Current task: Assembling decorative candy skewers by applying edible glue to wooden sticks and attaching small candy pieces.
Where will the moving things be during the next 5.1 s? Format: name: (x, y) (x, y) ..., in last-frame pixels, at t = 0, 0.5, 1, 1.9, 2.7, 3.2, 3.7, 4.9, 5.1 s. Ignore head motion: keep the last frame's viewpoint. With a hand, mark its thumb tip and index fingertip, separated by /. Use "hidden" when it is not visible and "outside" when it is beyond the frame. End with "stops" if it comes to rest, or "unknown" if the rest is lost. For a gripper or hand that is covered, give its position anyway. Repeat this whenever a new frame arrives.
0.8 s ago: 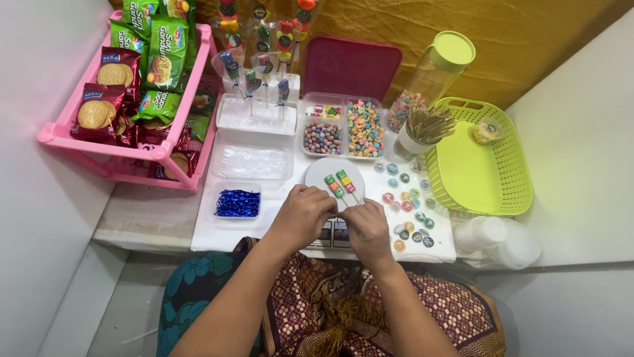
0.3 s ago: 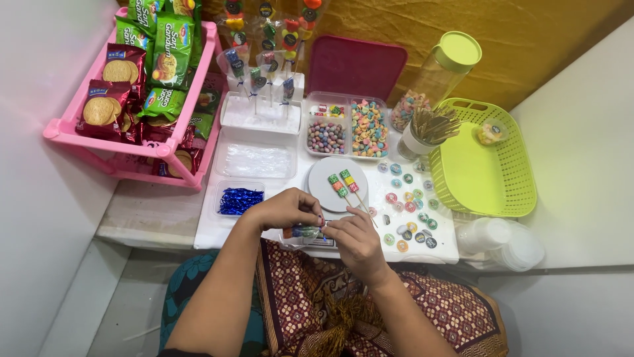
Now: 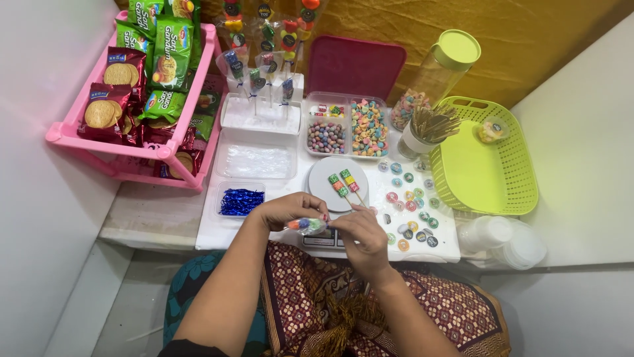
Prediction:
plastic-wrapped candy skewer with orange, blue and green candies: (308, 225) (336, 195) (336, 195) (342, 191) (343, 186) (341, 185) (343, 188) (338, 192) (336, 191)
left hand: (327, 219)/(326, 220) (345, 210)/(343, 197) (347, 210)/(344, 202) (350, 209)/(350, 203) (355, 204)/(355, 201) (352, 204)/(353, 197) (354, 207)/(350, 199) (346, 206)/(351, 209) (346, 206)/(351, 209)
right hand: (337, 223)/(327, 224) (358, 208)/(353, 205) (358, 207)/(353, 204) (361, 205)/(358, 202) (366, 201)/(357, 198) (358, 204)/(354, 198) (361, 201)/(361, 200) (359, 205)/(356, 203) (360, 204)/(353, 203)

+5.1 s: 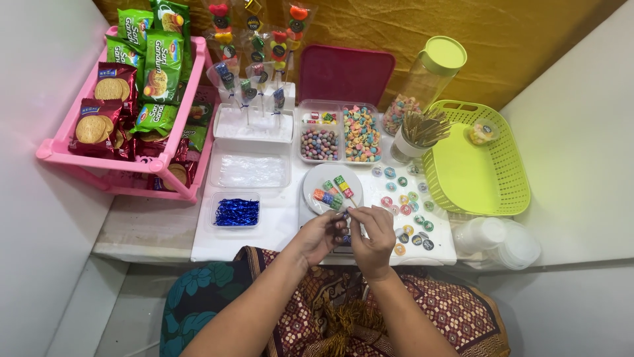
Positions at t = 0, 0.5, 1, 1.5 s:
left hand: (341, 213)/(346, 216) (348, 214)/(351, 217) (350, 212)/(346, 210) (330, 199)/(326, 191)

